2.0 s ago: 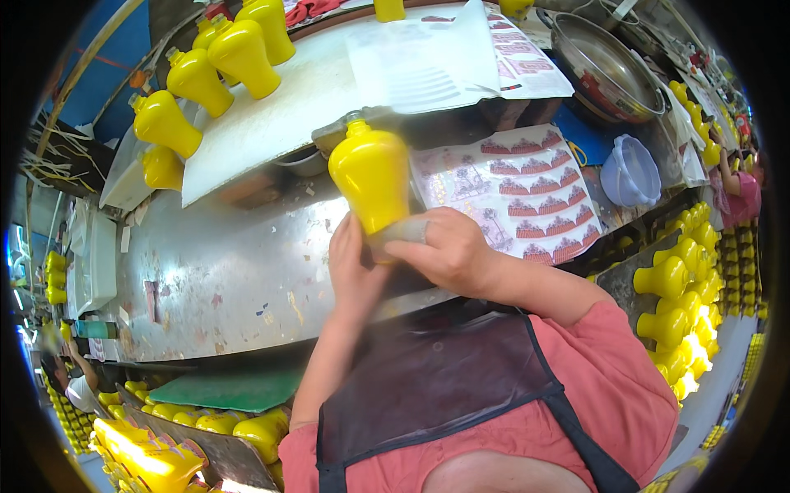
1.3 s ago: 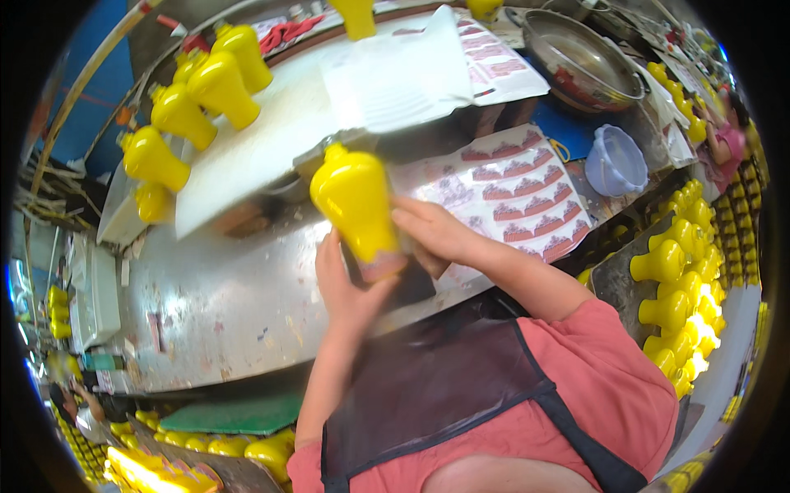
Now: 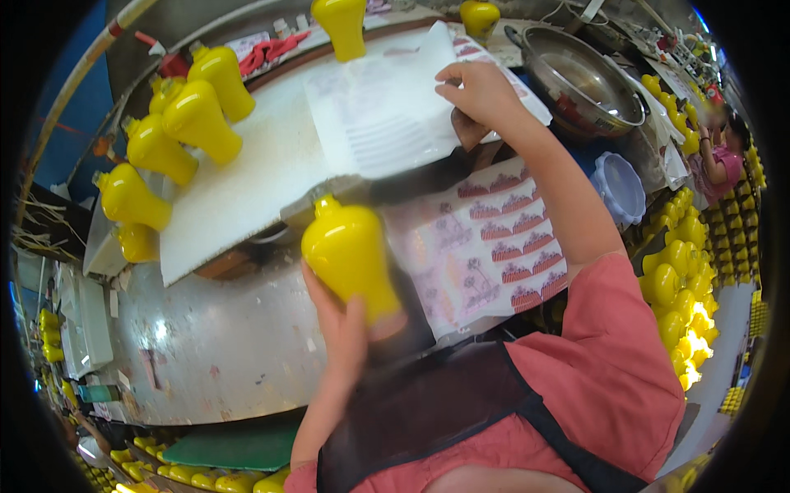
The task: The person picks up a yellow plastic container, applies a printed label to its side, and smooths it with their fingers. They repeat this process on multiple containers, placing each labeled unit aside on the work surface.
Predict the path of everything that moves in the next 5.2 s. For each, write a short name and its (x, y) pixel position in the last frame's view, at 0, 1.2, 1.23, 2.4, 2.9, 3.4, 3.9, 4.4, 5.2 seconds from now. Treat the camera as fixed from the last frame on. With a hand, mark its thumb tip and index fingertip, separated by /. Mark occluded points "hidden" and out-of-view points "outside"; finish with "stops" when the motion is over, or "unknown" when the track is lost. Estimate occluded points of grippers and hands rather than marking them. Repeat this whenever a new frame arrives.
brown flat scraper: (467, 129) hidden hidden (534, 325) (480, 246) (446, 276) (415, 303) (414, 290) (439, 304)
translucent floral label: (470, 283) (470, 283) (470, 283) (463, 292) (413, 225) (357, 261) (357, 266) (364, 260) (353, 255)
left hand: (356, 296)/(307, 257) (355, 277)/(302, 246) (352, 274)/(304, 242) (344, 264)/(317, 229) (348, 267)/(318, 230) (344, 240)/(309, 210) (328, 254)/(301, 215) (363, 268)/(332, 220) (348, 288)/(307, 248)
right hand: (439, 86)/(442, 78) (483, 332)/(479, 294) (485, 332)/(480, 296) (495, 294)/(501, 300) (418, 200)/(433, 225) (385, 304)/(388, 298) (380, 267)/(373, 229) (365, 239)/(361, 197) (385, 273)/(383, 212)

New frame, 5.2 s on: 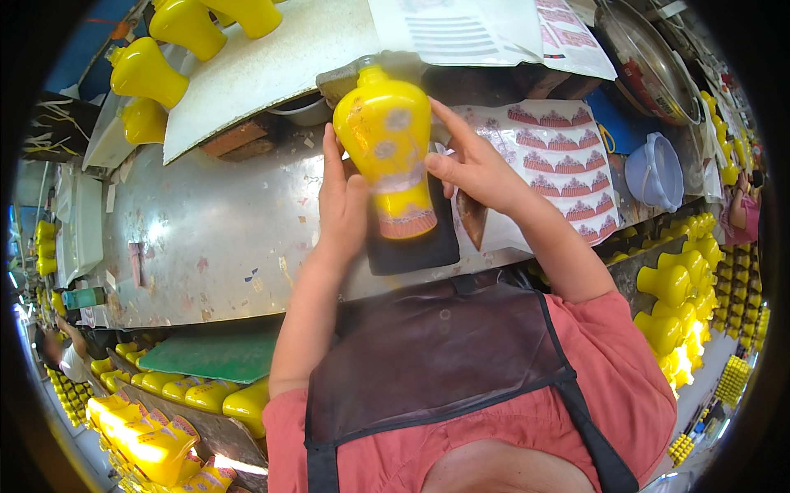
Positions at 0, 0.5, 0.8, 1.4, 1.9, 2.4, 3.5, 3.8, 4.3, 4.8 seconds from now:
brown flat scraper: (472, 218) (454, 224) (467, 217) (467, 199) (443, 203) (454, 198) (469, 216) (455, 226) stops
left hand: (376, 176)/(335, 129) (384, 174)/(337, 126) (386, 176)/(337, 127) (323, 130)/(339, 98) (367, 106)/(357, 91) (367, 137)/(336, 106) (372, 161)/(323, 118) (391, 170)/(324, 119) (383, 172)/(331, 120) (383, 172)/(326, 120)
right hand: (422, 167)/(428, 107) (411, 173)/(426, 103) (421, 165)/(426, 103) (420, 137)/(420, 84) (398, 141)/(417, 76) (413, 141)/(418, 90) (423, 157)/(431, 101) (412, 171)/(431, 101) stops

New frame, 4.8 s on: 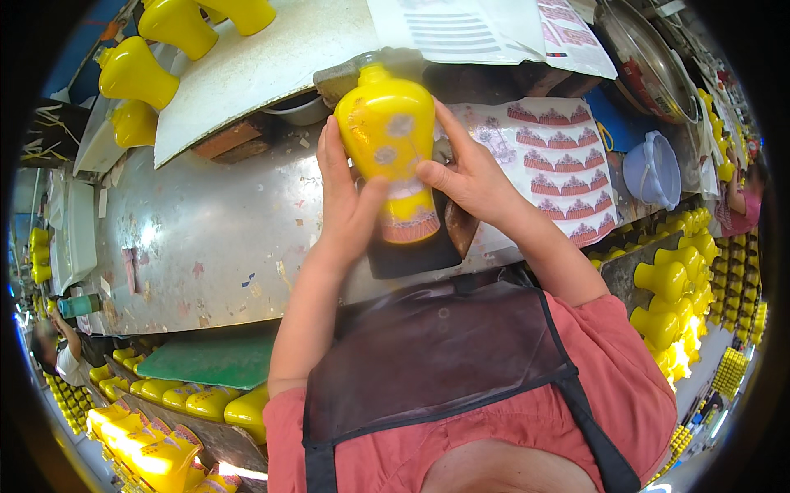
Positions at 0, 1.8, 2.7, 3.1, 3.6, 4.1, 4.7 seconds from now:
brown flat scraper: (459, 227) (451, 195) (448, 183) (476, 193) (461, 219) stops
left hand: (382, 173)/(323, 119) (401, 178)/(326, 117) (407, 180)/(330, 119) (394, 180)/(322, 126) (386, 178)/(324, 122) (389, 167)/(367, 103) unknown
right hand: (417, 169)/(432, 103) (405, 125)/(411, 72) (399, 128)/(390, 82) (428, 121)/(420, 68) (418, 170)/(430, 95) stops

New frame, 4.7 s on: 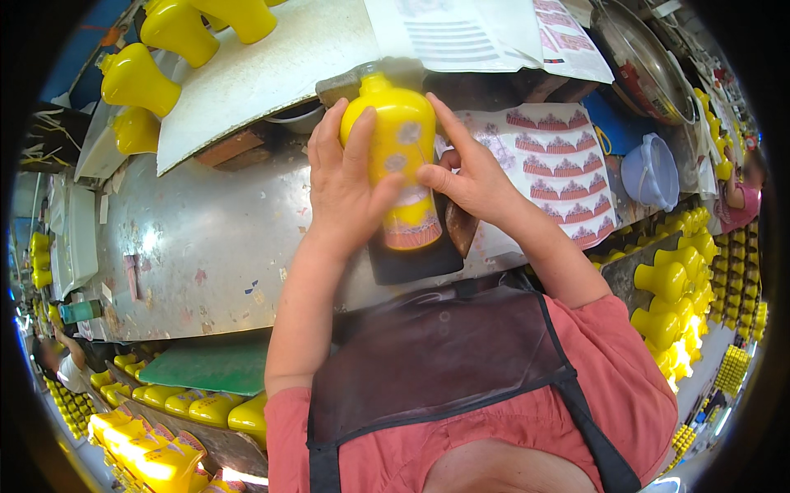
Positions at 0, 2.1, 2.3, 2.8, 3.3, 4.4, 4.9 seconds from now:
brown flat scraper: (460, 227) (464, 172) (406, 163) (431, 169) (406, 238) (419, 235) (422, 140)
translucent floral label: (397, 154) (382, 150) (380, 146) (394, 152) (411, 147) (427, 148) (420, 146)
right hand: (420, 176)/(432, 103) (449, 121)/(433, 108) (422, 147)/(416, 121) (446, 192)/(450, 182) (433, 229)/(430, 227) (446, 235)/(426, 233) (427, 137)/(424, 107)

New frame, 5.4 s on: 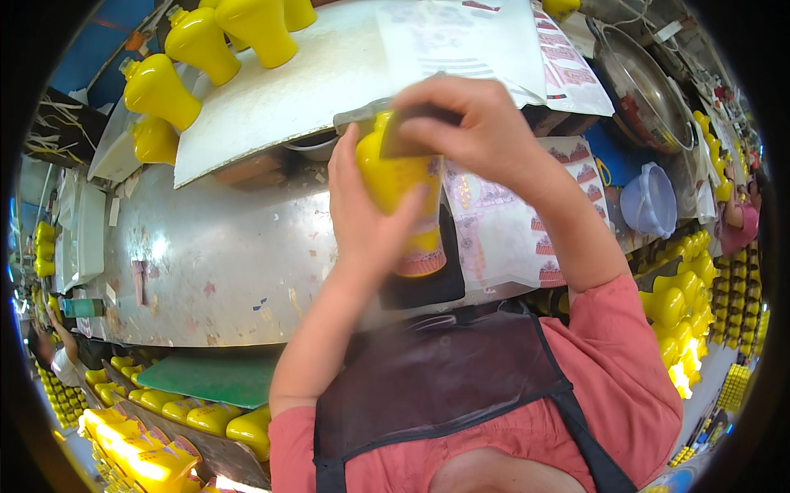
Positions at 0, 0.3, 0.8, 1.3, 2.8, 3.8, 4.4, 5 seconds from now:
brown flat scraper: (410, 133) (382, 119) (447, 128) (409, 133) hidden (433, 233) (419, 168) (394, 148)
translucent floral label: (423, 179) (416, 188) (414, 190) (417, 195) (416, 177) (390, 190) (382, 188) (393, 191)
left hand: (414, 184)/(354, 132) (393, 159)/(366, 130) (377, 142)/(374, 128) (379, 142)/(380, 135) (352, 141)/(370, 126) (365, 172)/(346, 136) (424, 204)/(343, 156) (432, 207)/(349, 152)
right hand: (409, 119)/(398, 97) (389, 108)/(382, 86) (447, 110)/(438, 97) (414, 130)/(407, 106) (418, 253)/(403, 243) (445, 232)/(443, 219) (431, 171)/(436, 142) (409, 141)/(401, 121)

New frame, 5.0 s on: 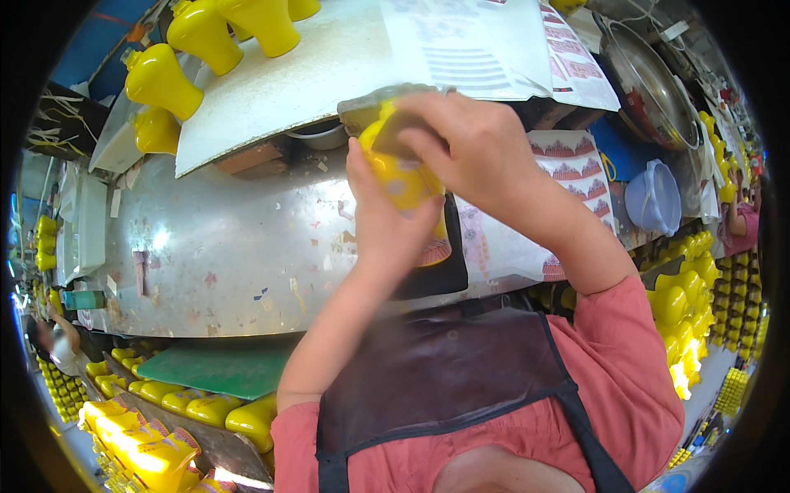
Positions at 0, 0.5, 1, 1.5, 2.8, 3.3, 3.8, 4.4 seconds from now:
brown flat scraper: (399, 136) (382, 122) (411, 117) (436, 186) (402, 104) (429, 191) (405, 259) (506, 210)
translucent floral label: (396, 180) (416, 175) (424, 168) (399, 174) (421, 172) (416, 168) (429, 170) (370, 166)
left hand: (436, 197)/(352, 141) (441, 197)/(355, 143) (423, 166)/(357, 129) (340, 127)/(373, 120) (388, 126)/(378, 116) (340, 137)/(375, 129) (317, 148)/(369, 137) (323, 148)/(371, 139)
right hand: (414, 129)/(406, 109) (383, 102)/(380, 93) (417, 99)/(411, 78) (449, 197)/(446, 178) (413, 96)/(407, 77) (443, 223)/(437, 217) (422, 258)/(419, 255) (510, 187)/(500, 183)

